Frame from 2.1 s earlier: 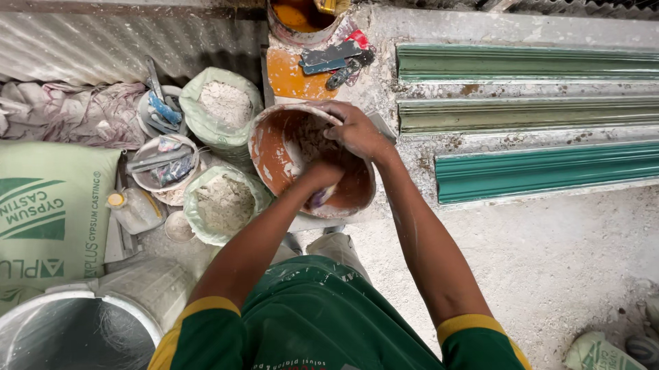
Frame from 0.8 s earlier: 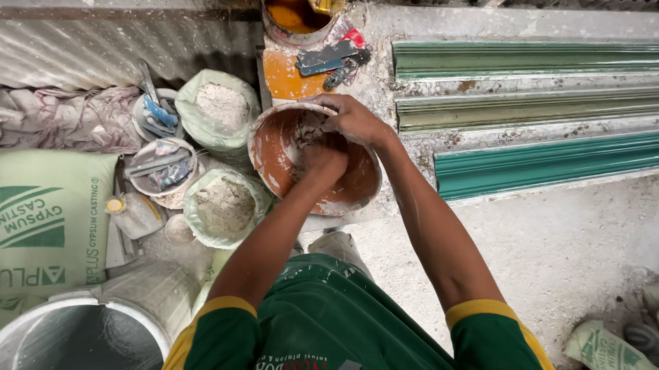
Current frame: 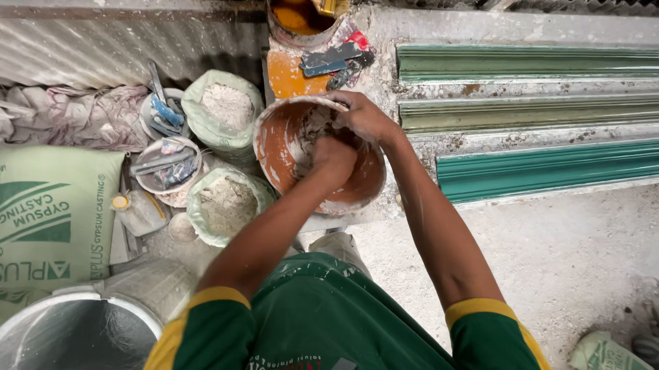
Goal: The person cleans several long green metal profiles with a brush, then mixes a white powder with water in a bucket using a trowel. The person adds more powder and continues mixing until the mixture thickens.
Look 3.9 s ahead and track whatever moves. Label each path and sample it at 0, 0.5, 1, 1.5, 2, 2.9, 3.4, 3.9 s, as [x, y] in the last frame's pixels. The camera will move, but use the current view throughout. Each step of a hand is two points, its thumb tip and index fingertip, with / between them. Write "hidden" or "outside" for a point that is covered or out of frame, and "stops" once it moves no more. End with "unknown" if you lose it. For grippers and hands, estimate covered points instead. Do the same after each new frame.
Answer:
orange plastic bucket: [319, 154] [317, 155] [309, 155] [302, 154] [297, 157] [299, 161] [296, 155] [304, 157]
left hand: [344, 161]/[341, 158] [338, 170]/[337, 168] [315, 156]/[317, 154] [309, 149]/[306, 143] [302, 158]/[299, 147] [285, 167]/[282, 166] [285, 170]/[287, 164] [271, 151]/[272, 144]
right hand: [338, 127]/[321, 104] [331, 125]/[314, 104] [312, 121]/[297, 105] [310, 122]/[303, 98] [294, 128]/[282, 101] [295, 130]/[289, 104] [300, 121]/[298, 100] [320, 132]/[309, 104]

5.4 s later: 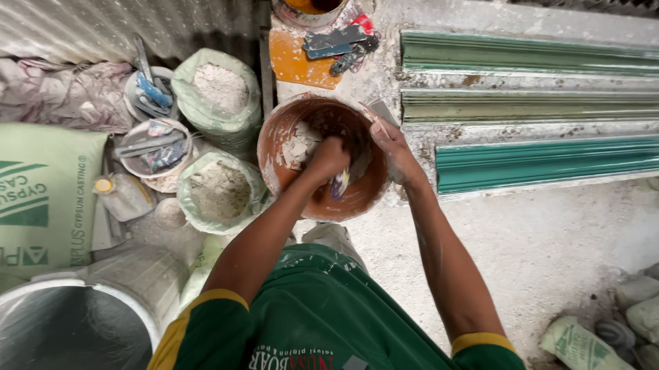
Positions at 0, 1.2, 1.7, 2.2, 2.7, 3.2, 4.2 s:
orange plastic bucket: [323, 156] [315, 161] [314, 165] [298, 159] [305, 158] [294, 159] [296, 153]
purple-handled trowel: [341, 181] [352, 184] [338, 219] [360, 206] [335, 205] [312, 204] hidden
left hand: [350, 163]/[346, 164] [350, 171]/[345, 172] [362, 179]/[355, 181] [340, 175]/[336, 182] [339, 157]/[340, 155] [329, 171]/[327, 171] [306, 172]/[303, 175]
right hand: [372, 124]/[358, 109] [355, 126]/[340, 108] [342, 128]/[326, 110] [321, 120]/[309, 103] [320, 113]/[306, 100] [303, 113]/[295, 98] [319, 108]/[310, 94]

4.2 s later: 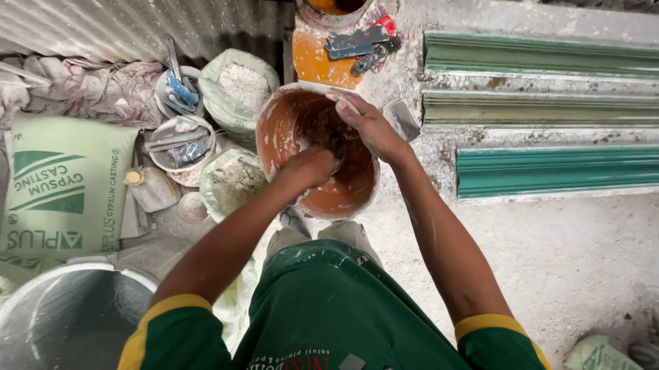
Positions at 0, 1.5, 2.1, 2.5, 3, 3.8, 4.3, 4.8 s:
orange plastic bucket: [317, 151] [305, 151] [307, 154] [309, 151] [365, 152] [390, 63] [392, 51] [409, 48]
purple-handled trowel: hidden hidden hidden [289, 166] [248, 152] [287, 161] [284, 151] [318, 155]
left hand: [326, 170]/[323, 173] [307, 161]/[301, 167] [280, 147]/[279, 146] [272, 169]/[270, 165] [259, 179]/[245, 157] [318, 180]/[293, 166] [294, 158]/[288, 151] [322, 156]/[331, 158]
right hand: [341, 107]/[333, 93] [332, 119]/[329, 103] [329, 114]/[328, 98] [327, 109]/[324, 93] [411, 161]/[413, 141] [458, 70]/[446, 49] [458, 54]/[442, 40] [474, 55]/[461, 35]

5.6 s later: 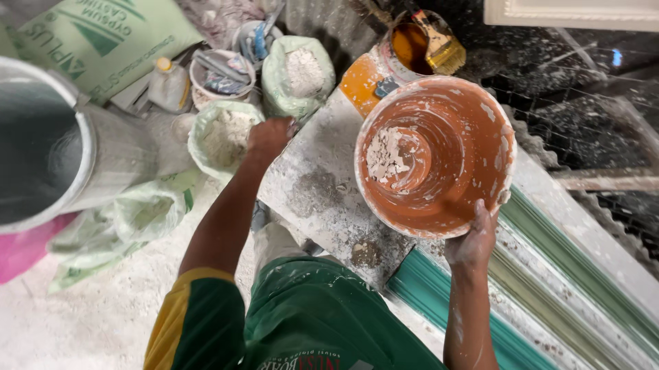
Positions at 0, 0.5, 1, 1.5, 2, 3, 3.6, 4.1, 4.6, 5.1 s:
orange plastic bucket: [435, 156] [356, 161] [304, 152] [293, 154] [294, 151] [329, 163] [308, 163] [315, 151] [312, 148] [316, 146]
purple-handled trowel: [291, 127] [251, 96] hidden hidden hidden [273, 145] [275, 159] [284, 138] [289, 135] [297, 131]
left hand: [292, 129]/[291, 122] [255, 106]/[257, 76] [304, 152]/[303, 152] [291, 158]/[288, 158] [276, 149]/[278, 146] [249, 151]/[258, 136] [249, 168]/[258, 154] [268, 150]/[276, 132] [248, 148]/[260, 132] [269, 144]/[276, 126]
right hand: [480, 203]/[486, 182] [409, 189]/[422, 171] [340, 145]/[348, 119] [311, 139]/[316, 113] [314, 138]/[318, 105] [363, 182]/[381, 154] [354, 180]/[362, 133] [335, 172]/[350, 126] [328, 175]/[340, 127] [340, 167]/[358, 111]

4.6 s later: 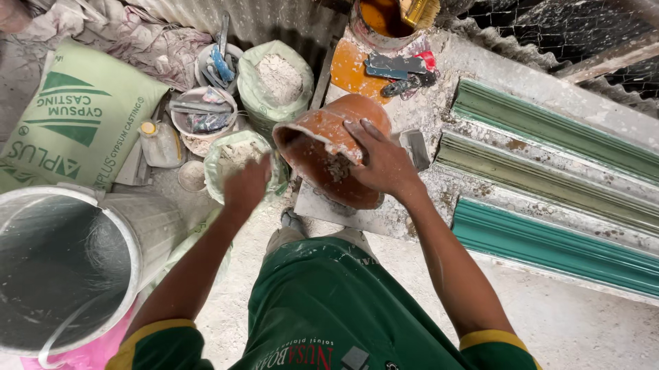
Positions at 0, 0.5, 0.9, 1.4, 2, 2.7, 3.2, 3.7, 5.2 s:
orange plastic bucket: [333, 151] [335, 147] [249, 107] [202, 110] [188, 117] [262, 159] [316, 155] [307, 165] [190, 111]
purple-handled trowel: [299, 146] [307, 141] hidden hidden hidden [250, 157] [312, 152] hidden hidden
left hand: [265, 173]/[268, 154] [289, 164]/[286, 143] [263, 138]/[257, 123] [236, 133]/[224, 118] [234, 142]/[219, 124] [256, 168]/[247, 166] [309, 176]/[299, 153] [316, 161]/[312, 155] [217, 161]/[205, 147]
right hand: [357, 168]/[350, 120] [365, 157]/[361, 98] [296, 165]/[279, 131] [258, 147]/[229, 142] [242, 152]/[219, 154] [302, 136]/[272, 118] [343, 118]/[335, 94] [324, 126]/[305, 110] [236, 192]/[217, 196]

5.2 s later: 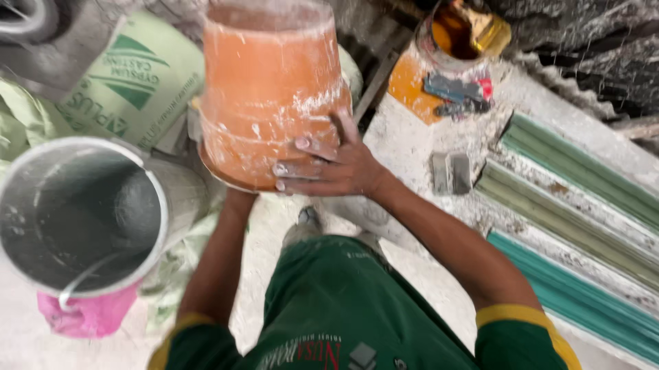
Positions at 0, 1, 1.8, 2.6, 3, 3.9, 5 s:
orange plastic bucket: [274, 98] [533, 93] [523, 156] [516, 155] [503, 156] [386, 157] [374, 157]
wide paintbrush with yellow bristles: [484, 30] [484, 30] [492, 26] [487, 7] [483, 3] [379, 156] [348, 180]
left hand: [267, 147]/[258, 133] [397, 130]/[405, 105] [466, 27]/[442, 26] [458, 28]/[451, 20] [454, 16]/outside [374, 168]/[375, 152] [352, 189]/[347, 181]
right hand: [295, 181]/[281, 181] [562, 152]/[607, 129] [557, 190]/[574, 169] [550, 187]/[562, 163] [536, 197]/[537, 181] [421, 204]/[450, 166] [393, 210]/[421, 181]

